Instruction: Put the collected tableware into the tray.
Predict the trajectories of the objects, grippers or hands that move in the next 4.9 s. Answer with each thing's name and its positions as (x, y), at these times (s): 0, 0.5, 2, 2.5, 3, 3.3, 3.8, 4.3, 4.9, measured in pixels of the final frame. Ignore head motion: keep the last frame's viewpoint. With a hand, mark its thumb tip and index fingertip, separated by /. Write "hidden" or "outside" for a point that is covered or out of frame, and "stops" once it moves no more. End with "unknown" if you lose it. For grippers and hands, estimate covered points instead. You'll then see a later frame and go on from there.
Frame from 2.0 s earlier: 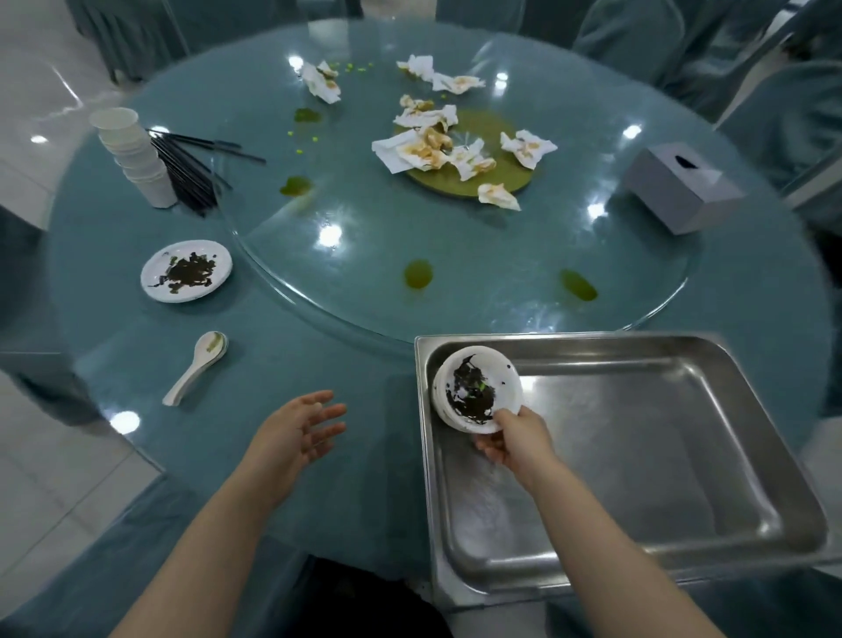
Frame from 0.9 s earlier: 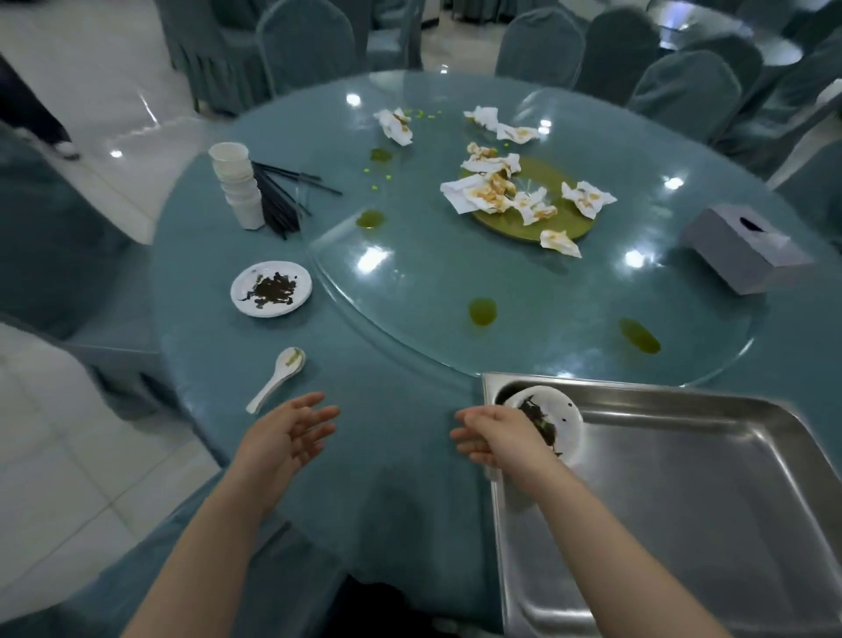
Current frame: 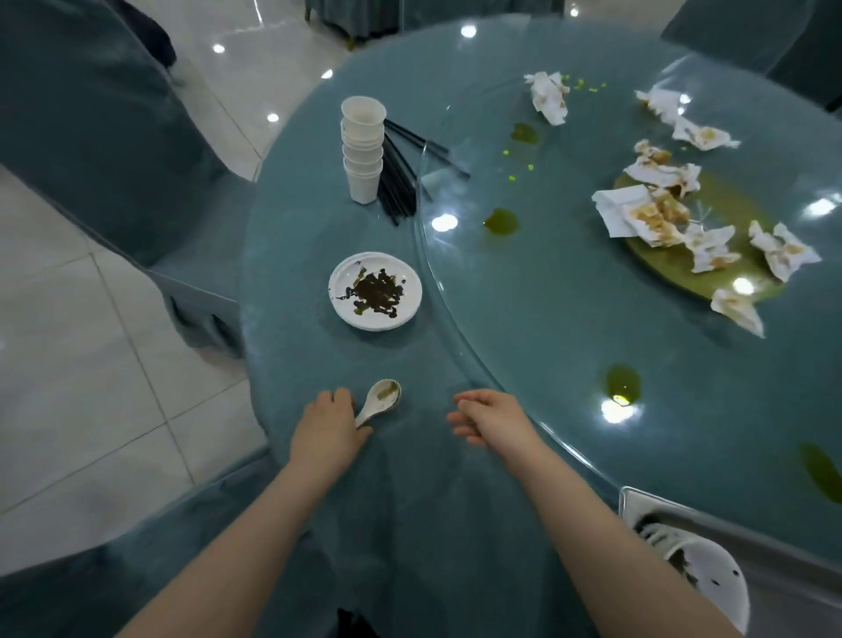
stack of white spoons: (374, 404) (328, 398) (517, 476) (748, 577) (785, 617) (768, 608) (766, 629) stops
stack of small white plates: (375, 291) (375, 291) (687, 529) outside outside outside stops
left hand: (367, 423)/(346, 409) (329, 424)/(314, 426) (502, 506)/(483, 515) (724, 602)/(724, 612) (778, 636)/(753, 608) (751, 618)/(739, 604) outside/(837, 611) outside/(655, 607) outside
right hand: (461, 403)/(453, 401) (398, 316)/(401, 330) (717, 572)/(731, 579) outside outside outside outside outside outside

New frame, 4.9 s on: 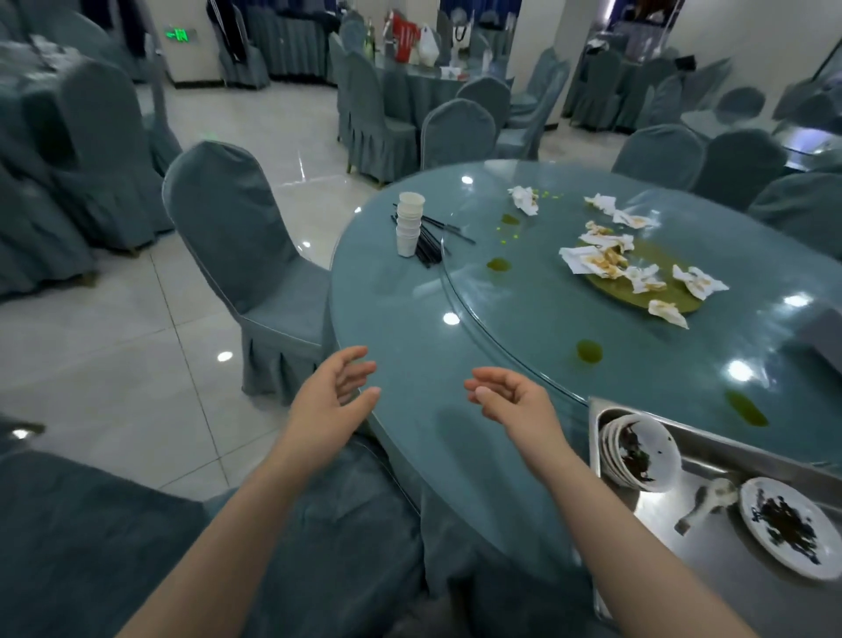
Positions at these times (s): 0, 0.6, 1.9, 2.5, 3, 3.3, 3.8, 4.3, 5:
stack of paper cups: (409, 224) (409, 224) (410, 228) (387, 219) (365, 212) (359, 213) (354, 217) (352, 218) (404, 195)
bunch of black chopsticks: (429, 241) (429, 241) (429, 241) (429, 241) (417, 242) (415, 244) (410, 245) (403, 252) (466, 252)
left hand: (376, 389)/(369, 349) (364, 283)/(356, 264) (420, 246)/(403, 224) (395, 235)/(386, 216) (377, 228)/(369, 216) (371, 231)/(363, 217) (367, 235)/(358, 222) (363, 237)/(355, 225) (416, 222)/(412, 209)
right hand: (475, 391)/(472, 375) (452, 306)/(452, 296) (446, 237)/(454, 229) (412, 223)/(435, 214) (399, 244)/(426, 224) (408, 247)/(418, 237) (407, 250)/(410, 242) (394, 251)/(399, 248) (463, 251)/(459, 244)

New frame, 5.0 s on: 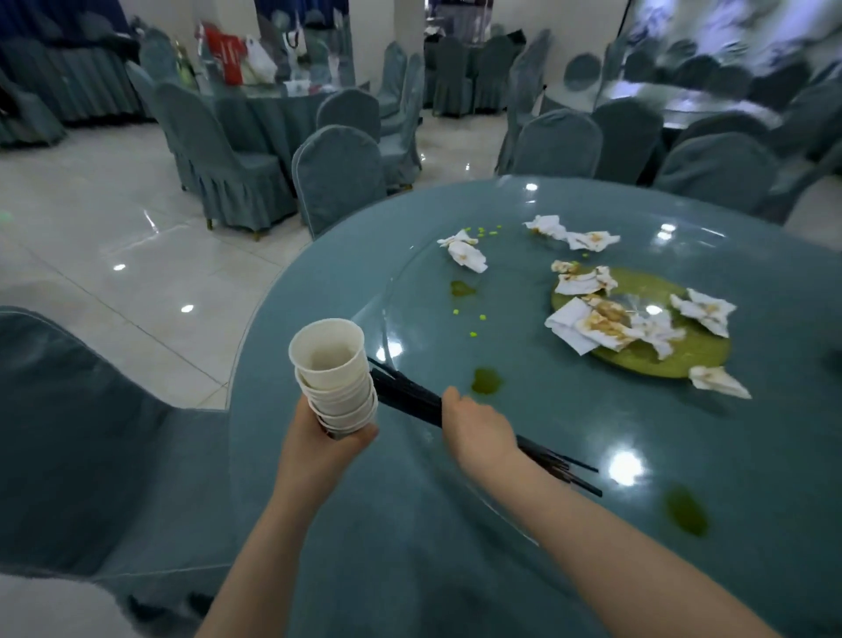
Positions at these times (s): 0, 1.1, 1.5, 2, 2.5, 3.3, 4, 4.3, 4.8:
stack of paper cups: (334, 376) (562, 572) outside outside outside outside outside outside outside
bunch of black chopsticks: (467, 424) (687, 553) outside outside outside outside outside outside outside
left hand: (378, 430)/(360, 402) outside/(574, 603) outside outside outside outside outside outside outside
right hand: (461, 422)/(452, 414) (689, 565)/(683, 559) outside outside outside outside outside outside outside

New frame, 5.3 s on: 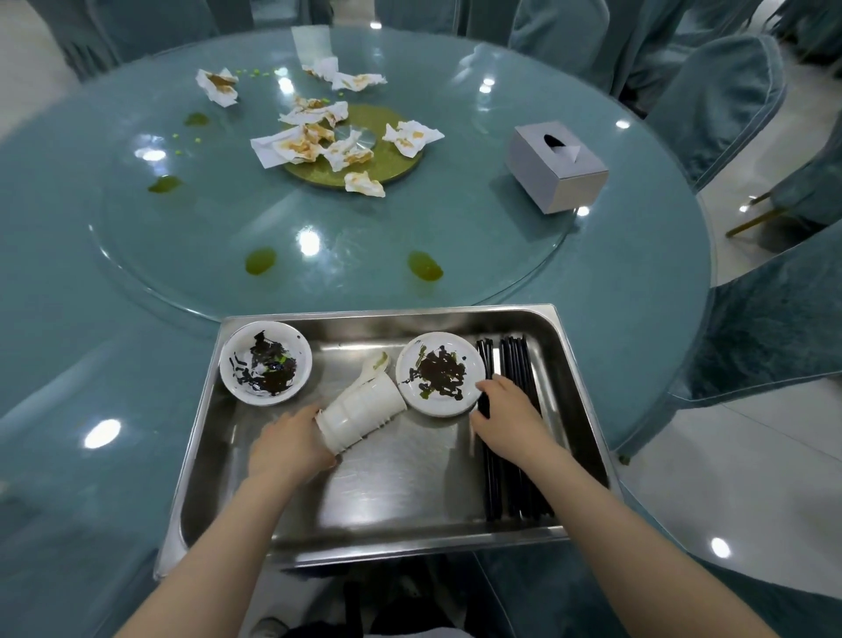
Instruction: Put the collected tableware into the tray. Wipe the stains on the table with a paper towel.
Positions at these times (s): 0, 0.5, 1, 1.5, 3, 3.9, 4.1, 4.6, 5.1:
round glass turntable: (351, 139) (351, 139) (351, 139) (351, 139) (303, 123) (267, 113) (261, 109) (256, 101) (250, 94)
left hand: (342, 459)/(330, 418) (291, 405)/(280, 366) (88, 369)/(81, 337) outside/(0, 282) (138, 269)/(149, 242) (123, 267)/(140, 245) (134, 264)/(150, 241) (181, 260)/(201, 235) (194, 278)/(212, 244)
right hand: (473, 406)/(479, 378) (416, 375)/(415, 351) (254, 334)/(252, 317) (160, 322)/(187, 296) (155, 302)/(177, 277) (144, 274)/(162, 265) (171, 259)/(185, 254) (256, 250)/(268, 244) (322, 237)/(357, 237)

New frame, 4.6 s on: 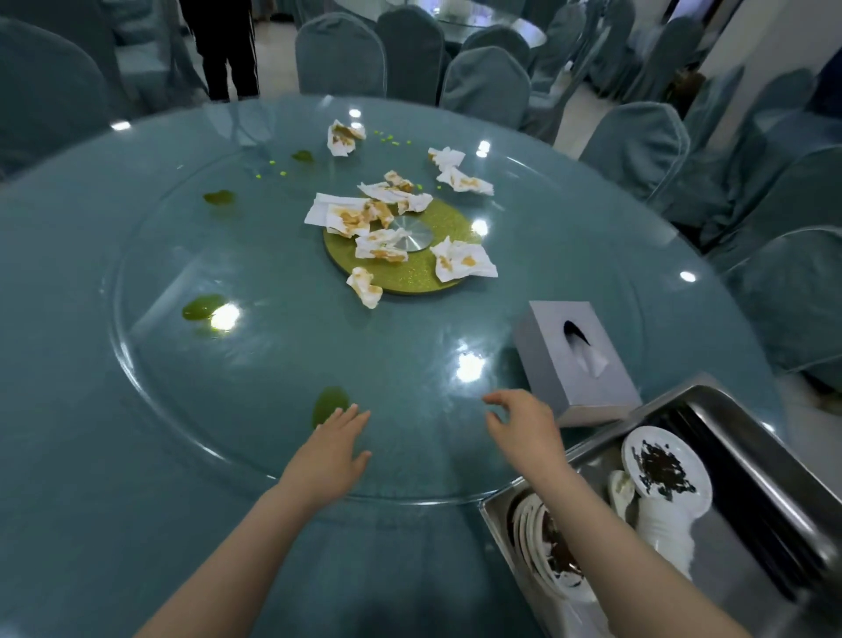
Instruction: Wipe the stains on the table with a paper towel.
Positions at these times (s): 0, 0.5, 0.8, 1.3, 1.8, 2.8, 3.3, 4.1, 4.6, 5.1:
white paper towel: (587, 354) (587, 354) (537, 350) (548, 338) (554, 378) (617, 352) (481, 333) (395, 362) (390, 396) (403, 419)
left hand: (369, 445)/(367, 401) (370, 457)/(361, 403) (337, 472)/(331, 397) (326, 481)/(315, 393) (349, 485)/(332, 400) (384, 488)/(377, 406) (386, 454)/(377, 399) (291, 443)/(248, 380) (334, 455)/(283, 395) (359, 473)/(342, 416)
right hand: (489, 412)/(484, 397) (538, 373)/(566, 363) (533, 367)/(536, 379) (569, 362)/(548, 344) (490, 371)/(479, 359) (555, 346)/(562, 356) (474, 364)/(479, 367) (439, 431)/(421, 385) (405, 458)/(393, 411) (403, 450)/(390, 430)

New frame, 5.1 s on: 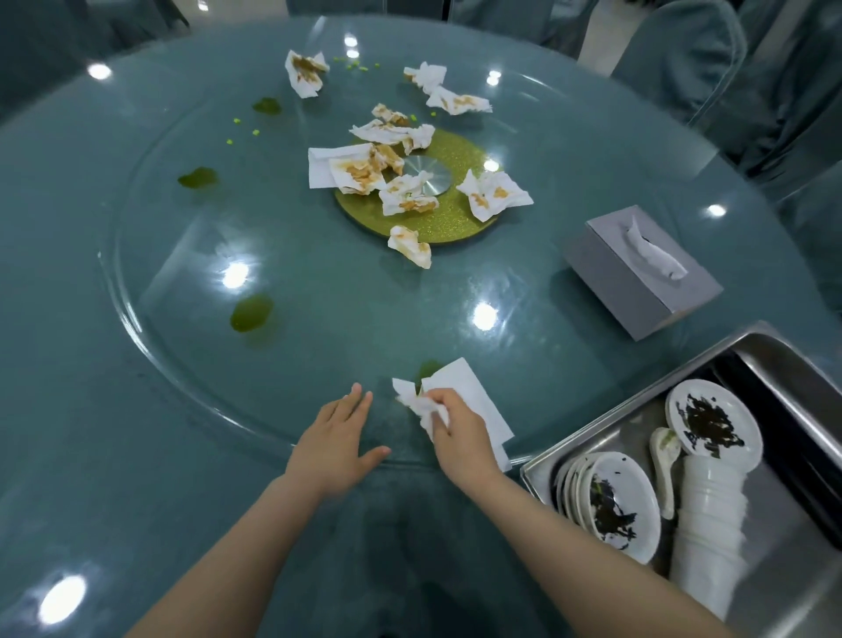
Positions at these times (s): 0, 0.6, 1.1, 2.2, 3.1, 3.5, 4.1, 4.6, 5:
white paper towel: (455, 408) (502, 392) (503, 363) (529, 335) (347, 348) (389, 374) (513, 349) (438, 328) (461, 326)
left hand: (390, 441)/(368, 382) (421, 446)/(413, 394) (400, 449)/(387, 375) (354, 372)/(324, 319) (298, 418)/(256, 338) (319, 434)/(288, 353) (336, 439)/(335, 389) (254, 418)/(231, 363) (256, 392)/(215, 336)
right hand: (435, 415)/(420, 396) (504, 421)/(487, 399) (516, 382)/(506, 376) (520, 335)/(511, 328) (339, 364)/(319, 364) (388, 394)/(371, 387) (507, 363)/(491, 365) (426, 344)/(409, 335) (464, 352)/(449, 325)

